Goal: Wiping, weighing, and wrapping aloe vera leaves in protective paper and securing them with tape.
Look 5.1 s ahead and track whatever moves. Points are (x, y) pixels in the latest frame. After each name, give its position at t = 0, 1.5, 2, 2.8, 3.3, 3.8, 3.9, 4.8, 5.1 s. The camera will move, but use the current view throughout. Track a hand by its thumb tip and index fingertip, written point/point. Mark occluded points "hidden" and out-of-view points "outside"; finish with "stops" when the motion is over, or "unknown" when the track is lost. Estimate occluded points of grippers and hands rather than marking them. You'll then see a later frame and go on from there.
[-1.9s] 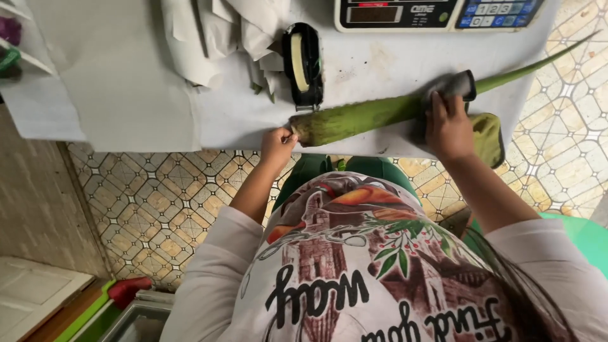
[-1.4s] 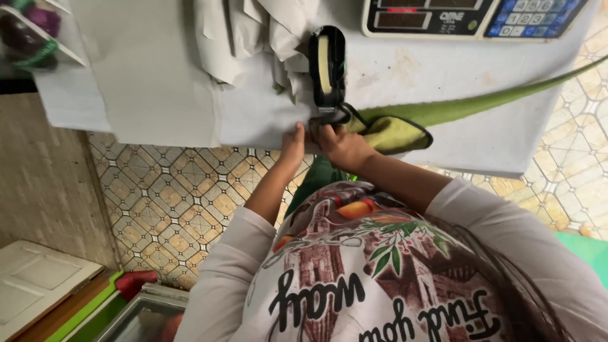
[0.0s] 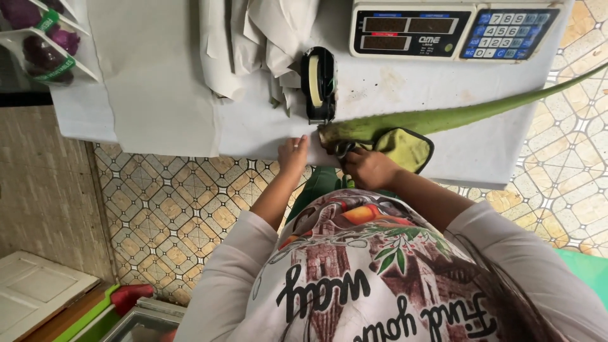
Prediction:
aloe vera leaf with dark base: (432, 121) (468, 113) (524, 93) hidden hidden (334, 31) (251, 46) outside (209, 21)
grey and green cloth: (394, 149) (359, 145) (428, 143) (535, 129) outside (463, 135) (411, 137) outside outside
sheet of wrapping paper: (154, 81) (154, 81) (154, 81) (154, 81) (154, 81) (154, 81) (154, 81) (130, 57) (125, 49)
left hand: (307, 135)/(301, 143) (465, 134)/(427, 128) (607, 115)/(510, 123) unknown
right hand: (350, 173)/(351, 172) (310, 175)/(297, 169) (388, 152)/(372, 136) (471, 99)/(474, 77) (521, 105)/(542, 82) (339, 102)/(321, 83) (275, 84)/(269, 75) (221, 8)/outside (213, 24)/(204, 3)

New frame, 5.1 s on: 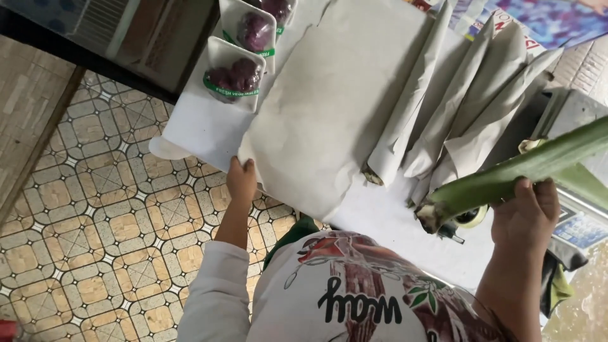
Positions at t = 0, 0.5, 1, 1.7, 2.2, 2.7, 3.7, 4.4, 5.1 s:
aloe vera leaf with dark base: (518, 177) (504, 195) (355, 131) (330, 116) (331, 115) (331, 115) (339, 117) (340, 128) (339, 133)
sheet of wrapping paper: (323, 109) (318, 122) (309, 120) (306, 112) (310, 111) (306, 116) (314, 113) (312, 129) (312, 131)
paper-wrapped aloe leaf: (407, 105) (407, 105) (407, 105) (407, 105) (415, 106) (422, 113) (420, 125) stops
left hand: (250, 160)/(248, 165) (260, 166)/(253, 159) (253, 165)/(243, 157) (258, 170)/(247, 155) (261, 172)/(248, 155) (258, 170)/(248, 153) (268, 162)/(256, 150) (273, 158)/(261, 149) (273, 159)/(264, 157)
right hand: (523, 181)/(529, 168) (512, 199)/(528, 174) (350, 143)/(355, 131) (335, 129)/(347, 120) (394, 113)/(424, 86) (411, 122)/(425, 93) (325, 152)/(352, 121) (325, 155)/(349, 126) (339, 152)/(351, 143)

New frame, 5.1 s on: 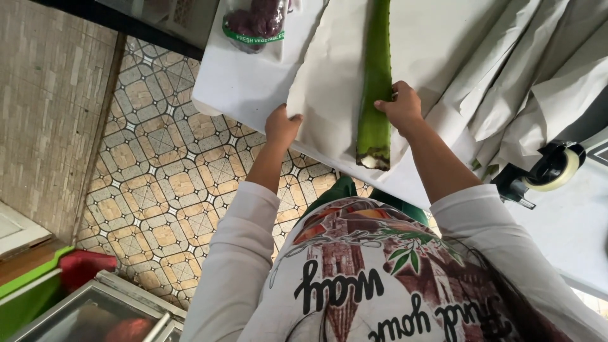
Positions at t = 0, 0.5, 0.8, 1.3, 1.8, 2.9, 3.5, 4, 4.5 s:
aloe vera leaf with dark base: (377, 81) (378, 83) (378, 85) (378, 76) (378, 74) (392, 72) stops
aloe vera leaf with pale base: outside outside outside outside outside outside outside outside (546, 200)
sheet of wrapping paper: (347, 81) (346, 78) (345, 82) (355, 70) (354, 68) outside stops
left hand: (302, 116)/(293, 114) (301, 116)/(292, 114) (301, 117)/(292, 115) (299, 113)/(282, 99) (292, 120)/(283, 111) (587, 124)/(577, 84) outside outside (554, 226)/(546, 217)
right hand: (377, 104)/(393, 92) (382, 102)/(395, 97) (382, 102)/(394, 98) (381, 103)/(394, 96) (374, 103)/(391, 95) outside outside outside outside

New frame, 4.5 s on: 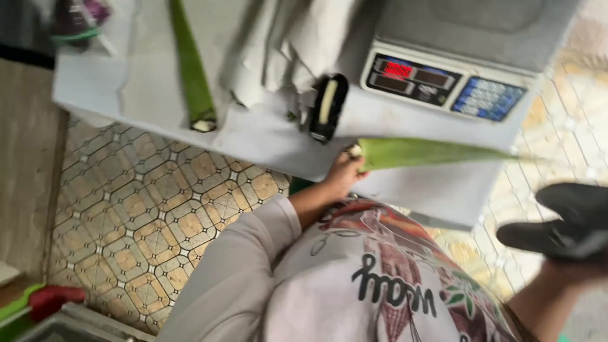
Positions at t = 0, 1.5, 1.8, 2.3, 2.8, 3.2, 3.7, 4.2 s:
aloe vera leaf with pale base: (423, 152) (418, 153) (392, 154) (404, 153) (406, 153) (413, 151) (401, 155) (369, 172)
grey and green cloth: (565, 223) (430, 168) (447, 179) (453, 190) stops
left hand: (365, 157)/(362, 151) (344, 157)/(336, 157) (354, 160)/(349, 136) (379, 167)/(387, 137) (374, 167)/(373, 148) (378, 159)/(378, 144) (359, 160)/(363, 142) (320, 170)/(333, 155)
right hand: outside/(599, 208) (398, 173)/(411, 154) (464, 184)/(476, 184) (533, 167)/(523, 171) (546, 158)/(549, 154) (577, 161)/(580, 153) outside/(601, 204) outside

